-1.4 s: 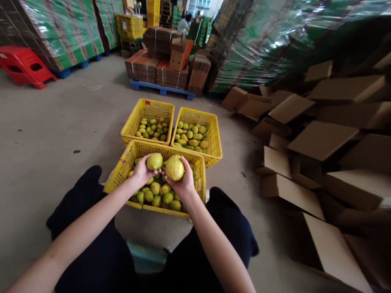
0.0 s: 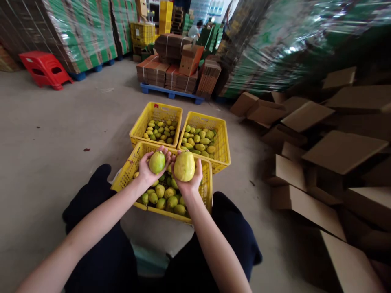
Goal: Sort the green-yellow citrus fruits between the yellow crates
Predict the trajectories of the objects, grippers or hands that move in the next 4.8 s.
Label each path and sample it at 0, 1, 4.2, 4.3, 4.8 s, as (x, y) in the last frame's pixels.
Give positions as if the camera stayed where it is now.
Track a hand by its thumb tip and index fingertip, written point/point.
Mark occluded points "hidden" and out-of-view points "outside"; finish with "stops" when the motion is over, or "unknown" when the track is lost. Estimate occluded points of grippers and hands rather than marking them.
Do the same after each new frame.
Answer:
small green citrus fruit: (157, 162) (168, 195) hidden hidden hidden
large yellow citrus fruit: (185, 166) (209, 164) (192, 146) stops
left hand: (155, 153)/(161, 145) (168, 173)/(169, 174) (162, 189)/(163, 190) (162, 189)/(163, 190) (161, 157)/(163, 163)
right hand: (197, 157)/(186, 151) (224, 164)/(216, 156) unknown

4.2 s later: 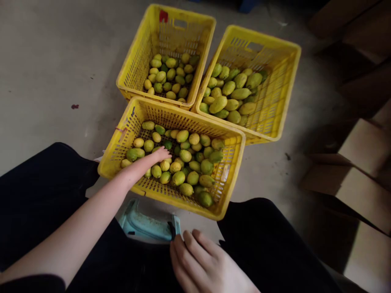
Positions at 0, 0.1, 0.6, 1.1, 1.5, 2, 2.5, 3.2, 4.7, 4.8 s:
large green citrus fruit: hidden hidden (162, 136) (114, 141) (107, 145) (118, 133) (177, 146) (164, 153) (171, 165) (174, 160)
oval yellow-green citrus fruit: hidden hidden hidden hidden hidden (200, 132) (248, 187) (195, 189) (187, 195) (177, 185)
left hand: (168, 160)/(170, 161) (167, 161)/(169, 161) (159, 133)/(166, 137) (106, 127)/(120, 122) (99, 129)/(107, 128) (97, 124)/(126, 116) (171, 124)/(195, 135) (161, 131)/(182, 150) (177, 158)/(163, 175) (181, 163)/(170, 168)

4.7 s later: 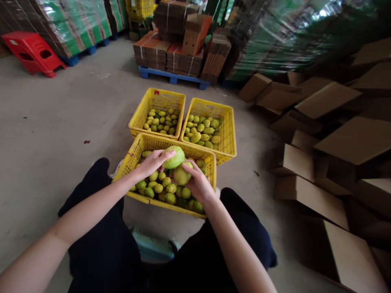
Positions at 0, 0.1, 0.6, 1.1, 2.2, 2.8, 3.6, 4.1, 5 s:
large green citrus fruit: (173, 157) (175, 155) (168, 151) (167, 156) (170, 168) (203, 158) (187, 164) (194, 158) (185, 164)
oval yellow-green citrus fruit: (183, 173) (177, 171) (176, 167) (185, 164) hidden (177, 151) (168, 157) (175, 149) (168, 156)
left hand: (176, 154)/(170, 163) (178, 155)/(173, 160) (169, 143)/(169, 149) (167, 139)/(171, 164) unknown
right hand: (182, 163)/(182, 162) (185, 158)/(178, 157) (176, 175)/(178, 156) (185, 167)/(191, 160) (162, 179)/(169, 158) (196, 165)/(206, 146) (191, 153)/(184, 162) (183, 163)/(204, 153) (189, 154)/(186, 155)

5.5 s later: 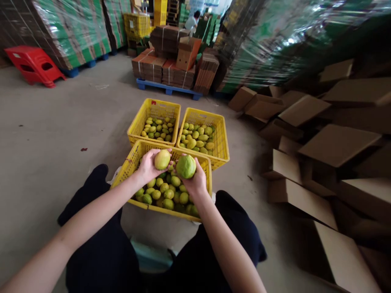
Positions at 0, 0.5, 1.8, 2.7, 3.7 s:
large green citrus fruit: (186, 167) (183, 172) (176, 178) (185, 164) (181, 168)
left hand: (161, 150)/(170, 149) (160, 150)/(170, 156) (156, 154)/(166, 158) (172, 167)/(172, 150) (161, 150)/(167, 151)
right hand: (193, 154)/(184, 156) (193, 156)/(184, 161) (179, 164)/(171, 169) (176, 169)/(187, 157) (184, 157)/(182, 158)

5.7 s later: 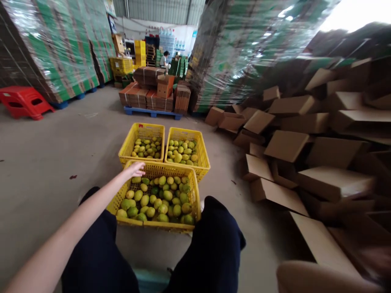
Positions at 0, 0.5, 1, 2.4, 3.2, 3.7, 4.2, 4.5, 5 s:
large green citrus fruit: hidden hidden (169, 256) (185, 213) (186, 210) (181, 199) (178, 214) (173, 213) (170, 183)
yellow-green citrus fruit: hidden hidden hidden (161, 209) (167, 195) hidden hidden hidden hidden
small yellow citrus fruit: hidden hidden hidden hidden hidden hidden (144, 186) (145, 187) (154, 167)
left hand: (147, 162)/(144, 164) (150, 172)/(148, 175) (146, 176)/(146, 178) (153, 205)/(153, 207) (171, 195)/(166, 192) (156, 192)/(158, 196) (148, 190)/(145, 187) (152, 190)/(147, 185) (154, 173)/(157, 164)

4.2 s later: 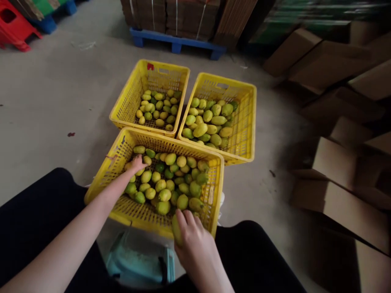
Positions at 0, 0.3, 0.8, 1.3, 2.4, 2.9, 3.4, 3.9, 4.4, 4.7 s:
large green citrus fruit: (178, 228) (172, 226) (168, 202) (167, 247) (188, 177) (170, 185) (181, 178) (173, 174) (160, 186) (164, 180)
small yellow citrus fruit: (146, 160) (148, 161) (152, 151) (84, 203) (154, 165) (147, 165) (139, 162) (143, 162) (137, 178) (143, 169)
left hand: (151, 166)/(148, 161) (156, 166)/(151, 158) (151, 162)/(159, 145) (60, 201)/(105, 203) (161, 181)/(165, 155) (148, 145)/(157, 170) (144, 178)/(138, 142) (130, 167)/(141, 148) (144, 169)/(148, 171) (142, 152)/(151, 153)
right hand: (186, 239)/(175, 209) (177, 233)/(168, 210) (158, 211)/(167, 187) (142, 277)/(172, 206) (179, 186)/(195, 170) (176, 165)/(165, 174) (165, 183)/(192, 161) (170, 185)/(180, 156) (156, 180)/(158, 175) (167, 171)/(166, 167)

